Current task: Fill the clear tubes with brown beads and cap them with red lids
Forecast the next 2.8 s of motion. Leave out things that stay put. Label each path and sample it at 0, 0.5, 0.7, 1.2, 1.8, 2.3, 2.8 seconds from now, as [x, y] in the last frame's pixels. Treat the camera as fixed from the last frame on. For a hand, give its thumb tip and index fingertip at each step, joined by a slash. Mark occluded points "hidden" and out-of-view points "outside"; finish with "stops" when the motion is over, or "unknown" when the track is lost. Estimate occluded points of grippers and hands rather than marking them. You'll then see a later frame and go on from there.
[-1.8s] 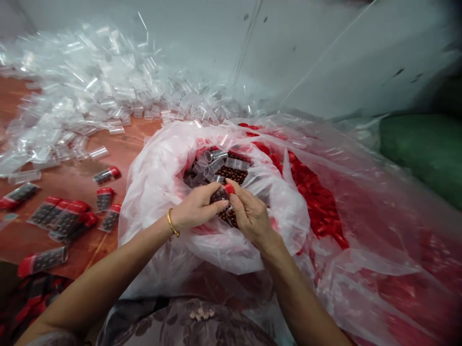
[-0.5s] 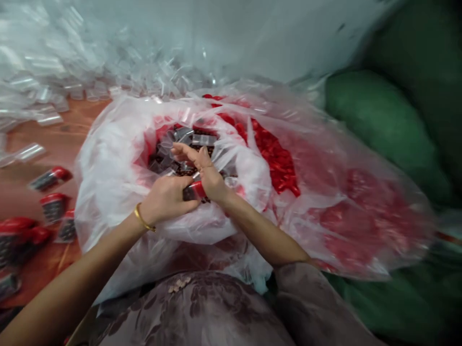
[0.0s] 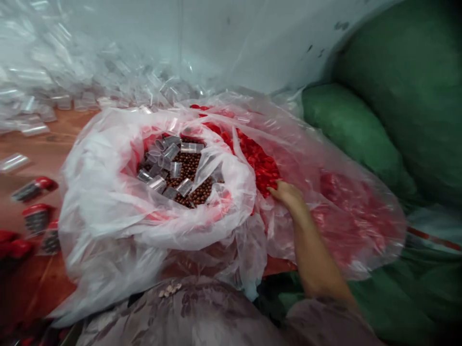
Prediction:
clear bead tube: [104, 208] outside stops
red lid: [116, 204] outside stops
clear bead tube: hidden hidden hidden [178, 180] [186, 158] [172, 179] [169, 178]
red lid: hidden hidden [224, 161] [223, 165] [224, 165] [196, 166] [179, 166]

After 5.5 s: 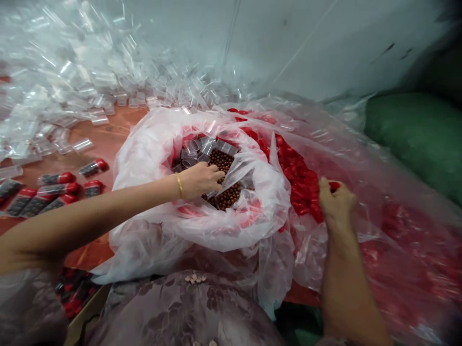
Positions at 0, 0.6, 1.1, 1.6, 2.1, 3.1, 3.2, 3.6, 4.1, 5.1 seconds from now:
clear bead tube: hidden hidden [225, 163] [218, 170] [216, 168] [221, 176] [220, 174] [220, 174] [216, 178] [218, 193]
red lid: [334, 186] [259, 184] [261, 184] [254, 170] [249, 169] [229, 163] [229, 165] [232, 166] [224, 175] [224, 192]
left hand: [211, 186]/[215, 190] [200, 179]/[198, 178] [228, 170]/[227, 169] [224, 183]/[222, 169] [219, 177]/[221, 167] [227, 186]/[226, 181] [225, 182]/[226, 177] [219, 185]/[223, 178] [218, 191]/[217, 186] [215, 196]/[213, 191]
right hand: [323, 178]/[321, 186] [252, 175]/[245, 180] [269, 172]/[256, 175] [251, 171]/[245, 167] [246, 172]/[241, 167] [234, 157]/[240, 161] [232, 164]/[240, 168] [233, 174]/[231, 165] [224, 186]/[215, 173] [217, 157]/[206, 145]

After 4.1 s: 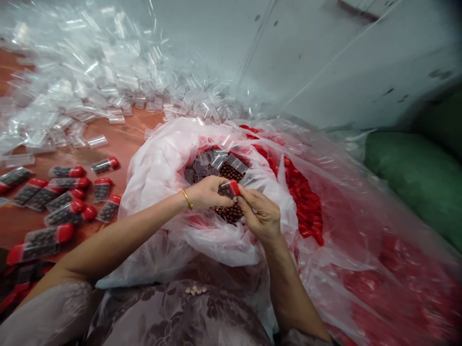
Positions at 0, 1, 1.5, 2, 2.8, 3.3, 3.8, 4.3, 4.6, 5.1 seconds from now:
clear bead tube: [226, 190] [225, 204] hidden hidden [65, 182] stops
red lid: [235, 188] [231, 204] hidden hidden [85, 182] stops
clear bead tube: hidden hidden hidden hidden hidden [241, 167] [233, 186] [235, 200] [233, 197] [228, 195]
red lid: hidden hidden hidden [321, 211] [299, 206] [335, 208] [286, 197] [251, 191] [252, 192] [239, 186]
right hand: [240, 201]/[233, 187] [237, 172]/[223, 158] [308, 207]/[306, 200] [306, 208]/[308, 204] [281, 208]/[284, 196] [308, 211]/[300, 206] [263, 198]/[263, 189] [238, 198]/[234, 195] [241, 201]/[236, 195] [244, 187]/[232, 182]

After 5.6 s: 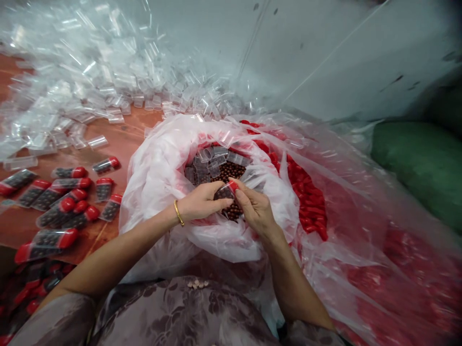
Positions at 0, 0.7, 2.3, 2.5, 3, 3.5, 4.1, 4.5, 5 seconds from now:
clear bead tube: [224, 193] [228, 203] [46, 210] stops
red lid: [234, 186] [237, 202] [65, 202] stops
clear bead tube: hidden hidden hidden hidden hidden [235, 166] [229, 180] [231, 194] [229, 196]
red lid: hidden hidden hidden [269, 183] [272, 185] [276, 185] [264, 184] [259, 190] [241, 187]
left hand: [233, 202]/[228, 199] [239, 215]/[224, 216] [220, 180]/[208, 181] [222, 170]/[210, 169] [224, 188]/[217, 192] [241, 172]/[238, 170] [243, 191]/[235, 187] [241, 208]/[237, 202] [235, 207]/[231, 203]
right hand: [236, 192]/[226, 179] [246, 161]/[212, 158] unknown

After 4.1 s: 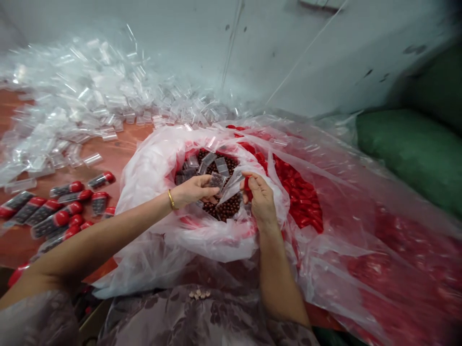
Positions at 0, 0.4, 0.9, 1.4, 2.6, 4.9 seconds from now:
clear bead tube: [214, 183] [218, 196] [216, 198] [218, 195] [212, 195] [95, 262]
red lid: [248, 184] [243, 190] [226, 189] [232, 191] [219, 189] hidden
left hand: [226, 191]/[222, 189] [226, 208]/[224, 203] [221, 208]/[218, 205] [214, 204]/[218, 202] [219, 204]/[218, 200] [207, 193]/[208, 192]
right hand: [249, 178]/[241, 175] [243, 189]/[231, 181] [230, 188]/[219, 184] [226, 198]/[221, 188] [222, 195]/[214, 181] unknown

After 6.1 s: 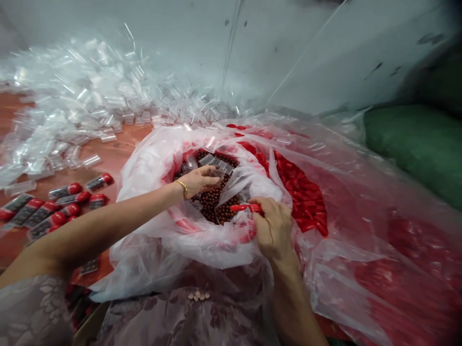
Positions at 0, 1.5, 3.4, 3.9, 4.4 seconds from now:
clear bead tube: [216, 174] [218, 186] [91, 260] stops
red lid: [238, 208] [227, 178] [93, 244] stops
red lid: hidden hidden [317, 204] [254, 188] [257, 188]
left hand: [220, 180]/[222, 174] [226, 193]/[222, 190] [111, 200]/[119, 184] [202, 177]/[204, 178] [203, 189]/[203, 187]
right hand: [255, 210]/[247, 203] [229, 186]/[221, 171] [314, 203]/[310, 206] [246, 190]/[239, 192] [248, 191]/[239, 192]

